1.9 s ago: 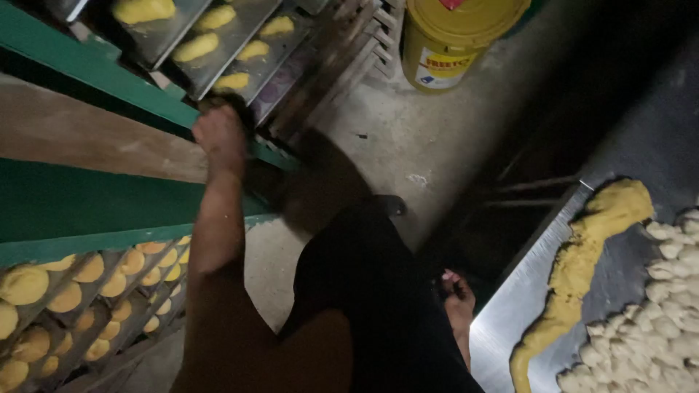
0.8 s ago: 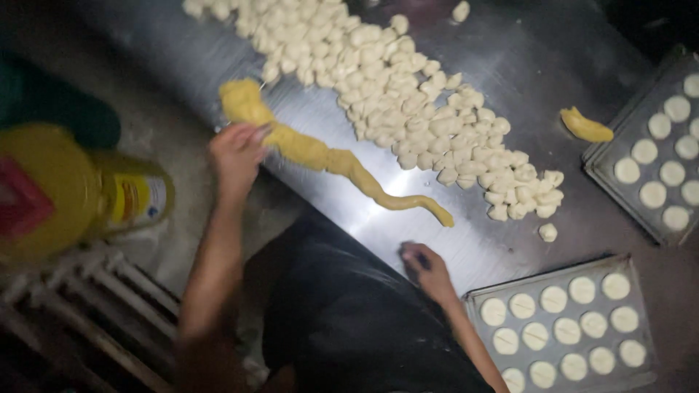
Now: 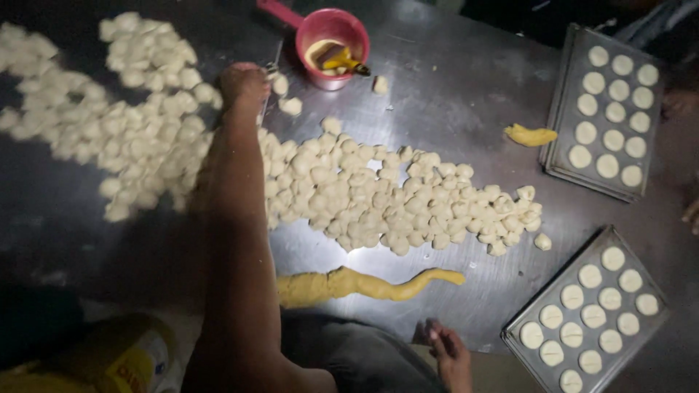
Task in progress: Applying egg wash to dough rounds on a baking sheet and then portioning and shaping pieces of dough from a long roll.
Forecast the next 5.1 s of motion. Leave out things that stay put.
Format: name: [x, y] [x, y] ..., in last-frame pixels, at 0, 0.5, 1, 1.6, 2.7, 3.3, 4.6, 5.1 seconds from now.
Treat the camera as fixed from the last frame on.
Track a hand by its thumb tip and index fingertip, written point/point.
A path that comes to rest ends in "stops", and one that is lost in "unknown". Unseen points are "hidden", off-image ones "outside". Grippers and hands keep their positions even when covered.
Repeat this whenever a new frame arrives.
pink plastic dipper: [332, 47] [332, 47] [360, 81] [505, 319] outside outside outside outside
yellow-handled brush: [342, 61] [342, 61] [377, 82] [504, 313] outside outside [668, 285] [697, 328]
left hand: [260, 63]/[251, 56] [281, 26]/outside [326, 114]/[318, 100] [465, 349]/[452, 345] outside outside outside outside
right hand: [434, 333]/[433, 326] [424, 351]/[426, 346] [430, 321]/[431, 313] [504, 315]/[518, 295] outside outside [658, 295]/[664, 294] [681, 336]/[691, 333]

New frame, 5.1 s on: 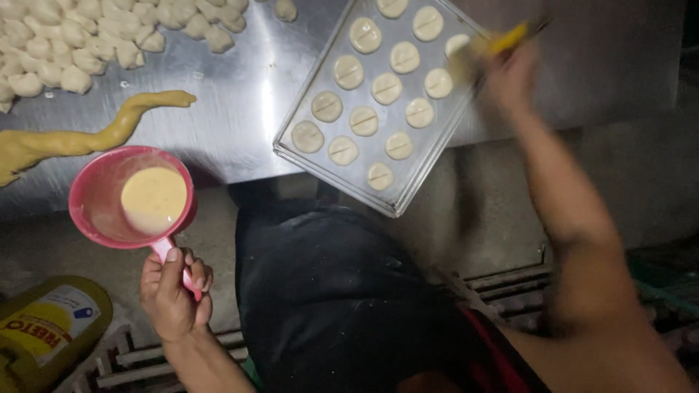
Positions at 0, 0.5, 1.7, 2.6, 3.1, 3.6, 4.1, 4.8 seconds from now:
pink plastic dipper: [133, 199] [134, 153] outside [92, 19] [126, 73] outside outside outside
yellow-handled brush: [500, 45] [317, 178] [421, 80] [351, 167] [232, 99] [143, 42] outside outside
left hand: [173, 251]/[173, 254] [165, 207]/[163, 211] [57, 22]/[56, 22] [61, 83]/[57, 81] [85, 140]/[86, 138] outside outside outside
right hand: [482, 63]/[497, 55] [327, 177]/[325, 166] [405, 87]/[407, 89] [341, 171]/[350, 169] [231, 114]/[245, 102] [174, 42]/[181, 42] outside outside

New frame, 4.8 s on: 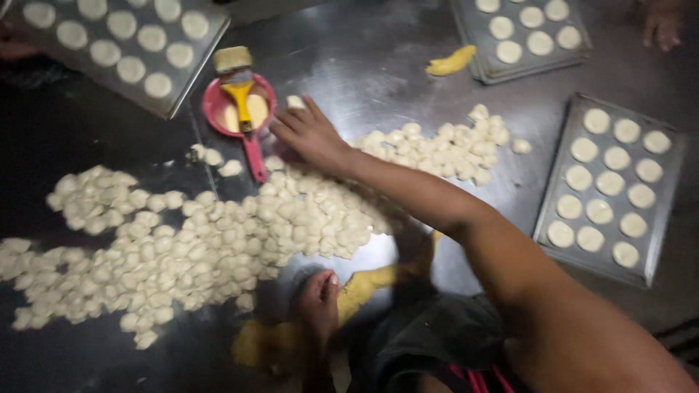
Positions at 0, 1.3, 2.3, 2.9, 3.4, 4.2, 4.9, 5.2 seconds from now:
baking sheet with scored dough rounds: [607, 186] [637, 185] outside stops
plain metal baking sheet: hidden [657, 193] [602, 191] [615, 188] [600, 183] stops
small white dough piece: hidden hidden hidden hidden hidden [408, 322] [431, 252] [473, 248]
bit of yellow filling: hidden hidden hidden hidden hidden hidden [490, 229] [474, 248]
left hand: [334, 277]/[334, 274] [649, 224]/[613, 238] [580, 229]/[556, 233] [508, 266]/[489, 259] [355, 249]/[345, 242] [410, 321]/[395, 312] [433, 253]/[427, 245] [472, 257]/[465, 237]
right hand: [293, 150]/[276, 125] outside/[684, 264] [652, 231]/[626, 240] [596, 229]/[601, 216] [469, 240]/[468, 233] [468, 235]/[466, 225] [496, 240]/[487, 224] [486, 248]/[480, 228]

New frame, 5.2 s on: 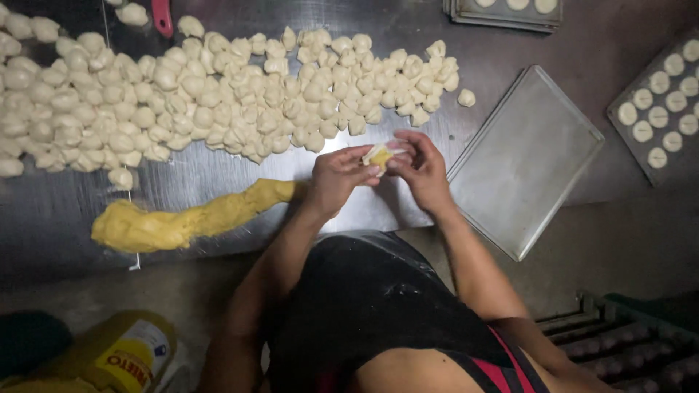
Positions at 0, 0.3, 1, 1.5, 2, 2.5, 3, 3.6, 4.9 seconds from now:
small white dough piece: [379, 158] [378, 158] [422, 178] [417, 192] [404, 183] [397, 185] [495, 144] [546, 85] [540, 99]
small white dough piece: hidden hidden hidden hidden [294, 130] [242, 185] [334, 173] [355, 174] [338, 159]
left hand: [375, 167]/[375, 148] [372, 164]/[373, 146] [418, 174]/[421, 164] [329, 101]/[328, 90] [298, 137]/[286, 124] [237, 193]/[232, 177] [339, 180]/[330, 162] [358, 184]/[348, 168] [338, 172]/[334, 158]
right hand: [390, 160]/[391, 138] [386, 160]/[386, 150] [432, 180]/[425, 170] [424, 189]/[417, 183] [406, 167]/[414, 170] [385, 152]/[408, 122] [498, 147]/[496, 142] [524, 100]/[546, 85] [382, 169]/[378, 152]

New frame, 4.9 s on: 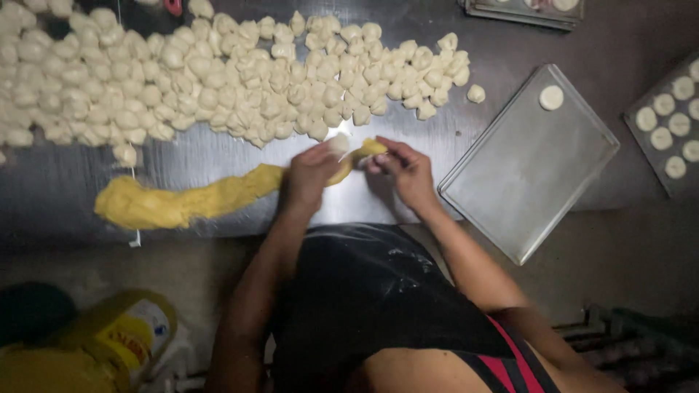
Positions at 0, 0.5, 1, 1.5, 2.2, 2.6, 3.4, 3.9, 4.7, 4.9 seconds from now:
small white dough piece: [337, 145] [322, 168] [373, 180] [461, 203] [402, 177] [401, 187] [417, 208] [565, 128] [569, 123] [571, 122]
small white dough piece: hidden hidden hidden hidden [380, 133] [265, 199] [342, 168] [380, 169] [360, 171] [340, 185]
bit of yellow filling: [374, 146] [311, 165] hidden hidden hidden hidden hidden hidden hidden hidden
left hand: [337, 159]/[334, 145] [312, 173]/[315, 157] [361, 184]/[371, 170] [468, 134]/[477, 125] [387, 139]/[381, 127] [263, 199]/[252, 190] [340, 173]/[335, 161] [381, 169]/[375, 160] [358, 174]/[350, 164] [346, 189]/[334, 177]
right hand: [380, 158]/[378, 140] [322, 172]/[321, 158] [374, 186]/[372, 175] [476, 204]/[473, 193] [409, 179]/[408, 175] [392, 150]/[408, 123] [424, 216]/[418, 197] [575, 122]/[586, 122] [548, 132]/[565, 118] [483, 130]/[488, 123]

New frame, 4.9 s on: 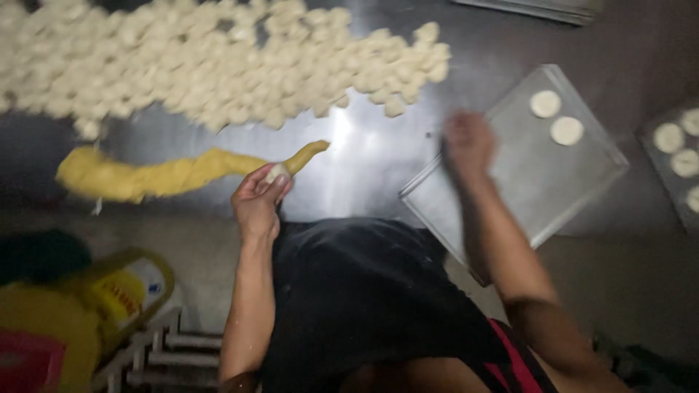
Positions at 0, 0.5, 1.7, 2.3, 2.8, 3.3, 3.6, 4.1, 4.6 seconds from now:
small white dough piece: [276, 175] [232, 240] [329, 171] [353, 193] [349, 184] [339, 194] [341, 192] stops
left hand: [281, 179]/[272, 165] [232, 244]/[224, 233] [327, 165]/[332, 157] [343, 180]/[348, 156] [167, 44]/[167, 36] outside outside outside outside
right hand: [448, 131]/[454, 123] [315, 157]/[312, 153] [338, 178]/[334, 157] [357, 198]/[356, 181] [353, 185]/[355, 178] [344, 193]/[349, 193] [345, 192]/[350, 193] [344, 192]/[351, 191] [349, 194]/[356, 193]

